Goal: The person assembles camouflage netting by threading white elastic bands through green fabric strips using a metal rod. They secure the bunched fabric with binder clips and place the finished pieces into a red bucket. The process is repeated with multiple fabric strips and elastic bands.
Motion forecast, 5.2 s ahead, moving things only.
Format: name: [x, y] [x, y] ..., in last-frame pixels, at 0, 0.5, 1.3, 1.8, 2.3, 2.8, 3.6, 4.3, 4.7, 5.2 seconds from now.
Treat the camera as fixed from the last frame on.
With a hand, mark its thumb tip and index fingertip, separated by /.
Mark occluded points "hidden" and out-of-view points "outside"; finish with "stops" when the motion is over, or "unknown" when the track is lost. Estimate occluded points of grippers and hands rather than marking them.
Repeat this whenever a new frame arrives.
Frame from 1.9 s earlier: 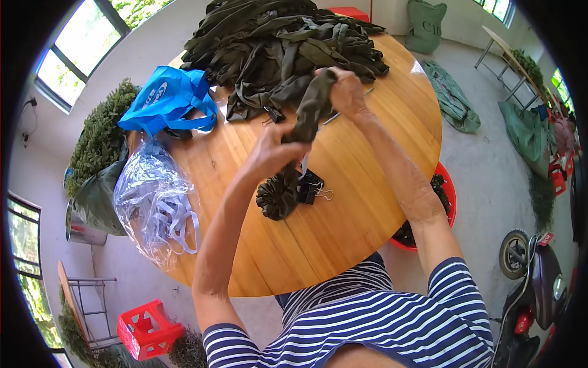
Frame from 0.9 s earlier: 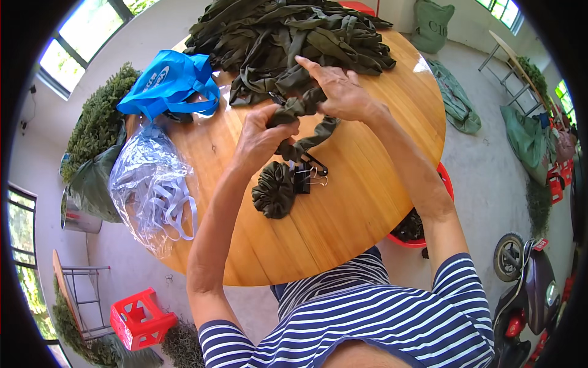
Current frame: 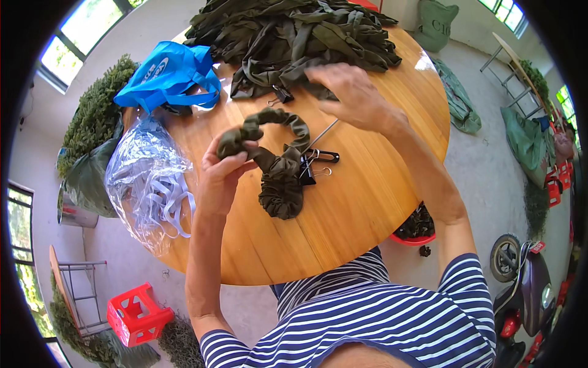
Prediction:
olive green fabric tube loop: [262, 131] [248, 156] [206, 236] [244, 219] [239, 218] [234, 221] [263, 205] [255, 229] [254, 233] [249, 230]
gathered olive green scrunchie: [281, 195] [281, 195] [243, 221] [288, 206] [275, 210] [276, 215] [292, 187] [278, 200] [287, 206] [287, 206]
thin metal threading rod: [326, 131] [341, 102] [414, 83] [319, 117] stops
white elastic band: [294, 151] [282, 154] [283, 151] [268, 169] [251, 189] [259, 191] [273, 167] [292, 169] [290, 175] [293, 176]
black binder clip: [307, 172] [307, 172] [230, 200] [287, 182] hidden hidden [283, 170] [270, 190] [273, 194] [273, 194]
left hand: [241, 155]/[238, 128] [223, 185]/[205, 154] [219, 212]/[216, 217] [272, 184]/[265, 186] [266, 199]/[258, 152] [248, 215]/[251, 198] [264, 197]/[260, 172] [259, 224]/[264, 211] [266, 222]/[269, 214] [246, 194]/[251, 194]
right hand: [317, 108]/[308, 76] [312, 133]/[315, 128] [417, 84]/[418, 89] [289, 166]/[277, 154] [272, 196]/[268, 188] [280, 183]/[295, 178] [308, 147]/[322, 151] [336, 129]/[342, 134] [302, 145]/[307, 147] [317, 70]/[311, 63]

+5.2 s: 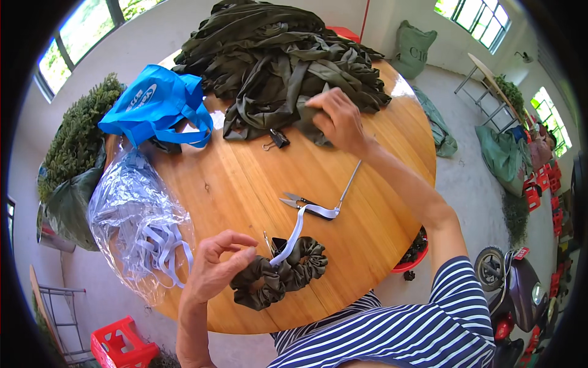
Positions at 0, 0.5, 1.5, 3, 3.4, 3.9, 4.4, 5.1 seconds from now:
olive green fabric tube loop: [312, 124] [300, 173] [236, 160] [227, 174] [252, 172] [250, 173] [249, 183] [240, 182]
thin metal threading rod: [353, 177] [353, 177] [353, 177] [353, 177] [356, 173] [268, 136] [251, 142] [268, 204]
white elastic band: [298, 228] [298, 228] [298, 228] [298, 228] [326, 241] [316, 235] [306, 241] [310, 246]
left hand: [251, 248]/[253, 246] [269, 200]/[277, 196] [160, 192]/[192, 161] [155, 150]/[163, 141] [233, 175]/[229, 171] [267, 196]/[253, 169] [246, 185]/[258, 185] [226, 180]/[237, 172]
right hand: [318, 113]/[313, 106] [289, 255]/[280, 249] [232, 197]/[230, 180] [301, 144]/[308, 144] [357, 176]/[365, 183] [269, 161]/[274, 159] [259, 178]/[263, 182] [310, 218]/[289, 202]

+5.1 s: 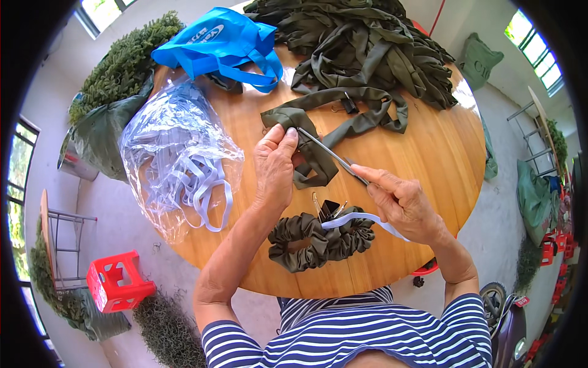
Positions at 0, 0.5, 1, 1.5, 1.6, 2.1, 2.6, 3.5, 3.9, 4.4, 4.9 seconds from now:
olive green fabric tube loop: [308, 133] [321, 136] [321, 135] [324, 136] [327, 138] [336, 146] [345, 151] [343, 147] [340, 151] [328, 139] [317, 127]
thin metal threading rod: [340, 161] [348, 155] [356, 172] [354, 169] [356, 170] [382, 195] hidden hidden hidden hidden hidden
white elastic band: [363, 216] [366, 219] [371, 227] [363, 227] [357, 226] [367, 225] [362, 226] [354, 227] [348, 228] [379, 217] [351, 224]
left hand: [294, 128]/[307, 123] [321, 144]/[323, 130] [319, 146]/[308, 122] [330, 156]/[314, 120] [340, 167]/[326, 129] [301, 130]/[314, 128] [355, 180]/[358, 167] [342, 147]/[350, 154] [328, 138]/[342, 145] [286, 102]/[306, 106] [315, 115]/[328, 116]
right hand: [373, 188]/[356, 167] [371, 179]/[358, 159] [389, 201]/[371, 185] [370, 192]/[360, 167] [365, 186]/[355, 164] [373, 178]/[360, 154] [378, 184]/[365, 158] [363, 192]/[366, 170] [362, 194]/[367, 170] [370, 178]/[366, 184] [344, 151]/[345, 113]

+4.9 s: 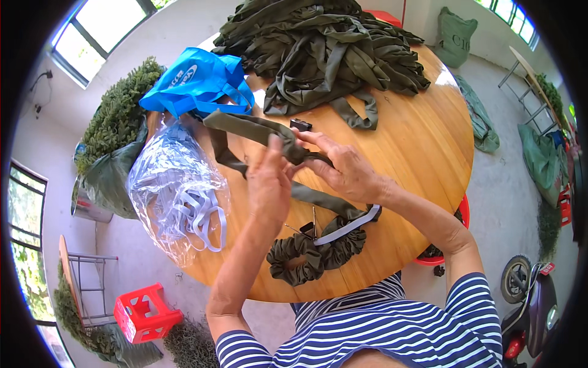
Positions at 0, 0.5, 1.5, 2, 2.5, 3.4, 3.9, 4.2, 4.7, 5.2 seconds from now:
olive green fabric tube loop: [280, 147] [282, 157] [299, 167] [288, 163] [301, 167] [287, 163] [291, 176] [290, 176] [280, 170] [285, 183]
left hand: [275, 138]/[289, 135] [293, 156]/[303, 161] [288, 164]/[289, 156] [249, 141]/[251, 136] [288, 163]/[299, 164] [266, 148]/[275, 143] [247, 157]/[261, 157] [274, 168]/[283, 169] [269, 162]/[282, 163] [230, 158]/[241, 145]
right hand: [309, 163]/[302, 128] [322, 179]/[314, 139] [337, 188]/[328, 168] [346, 194]/[337, 156] [330, 180]/[315, 155] [331, 192]/[320, 161] [328, 182]/[310, 164] [322, 184]/[313, 172] [325, 200]/[306, 142] [336, 203]/[318, 186]

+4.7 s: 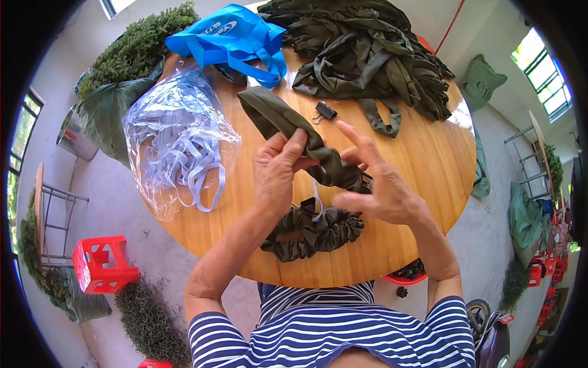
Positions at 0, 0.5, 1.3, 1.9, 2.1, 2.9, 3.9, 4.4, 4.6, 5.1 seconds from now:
olive green fabric tube loop: [308, 143] [309, 157] [322, 168] [325, 164] [321, 174] [334, 184] [331, 206] [313, 202] [318, 196] [327, 207]
left hand: [300, 130]/[311, 136] [261, 114]/[274, 106] [279, 129]/[297, 124] [307, 143]/[328, 142] [267, 133]/[300, 132] [292, 154]/[310, 148] [312, 189]/[309, 155] [278, 164]/[275, 147] [297, 169]/[296, 152] [292, 184]/[293, 159]
right hand: [343, 185]/[345, 123] [352, 192]/[339, 170] [345, 190]/[334, 166] [340, 178]/[336, 149] [349, 194]/[340, 169] [352, 182]/[340, 161] [355, 210]/[349, 201] [356, 233]/[351, 212] [350, 207]/[346, 171] [351, 210]/[340, 194]

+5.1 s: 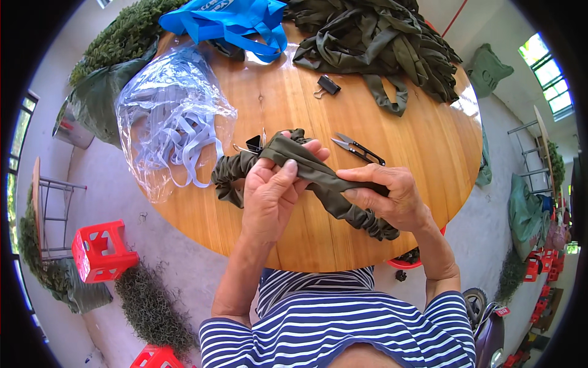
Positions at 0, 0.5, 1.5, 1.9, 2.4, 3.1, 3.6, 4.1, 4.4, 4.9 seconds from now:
olive green fabric tube loop: [329, 186] [339, 193] [351, 203] [353, 208] [351, 206] [360, 213] [359, 219] [371, 239] [328, 205] [333, 229]
white elastic band: [288, 181] [288, 181] [288, 181] [288, 181] [302, 187] [310, 189] [309, 189] [319, 193] hidden hidden
left hand: [291, 160]/[291, 133] [330, 180]/[327, 153] [301, 175]/[327, 163] [318, 188]/[333, 175] [326, 191]/[345, 193] [312, 194]/[336, 195] [308, 193]/[331, 198] [325, 197]/[338, 195] [280, 169]/[299, 170] [346, 166]/[351, 180]
right hand: [354, 190]/[342, 172] [343, 187]/[332, 165] [355, 190]/[347, 184] [364, 200]/[353, 194] [337, 210]/[321, 183] [358, 188]/[335, 189] [356, 202]/[335, 191] [332, 216]/[335, 192] [337, 231]/[342, 219] [346, 131]/[334, 140]

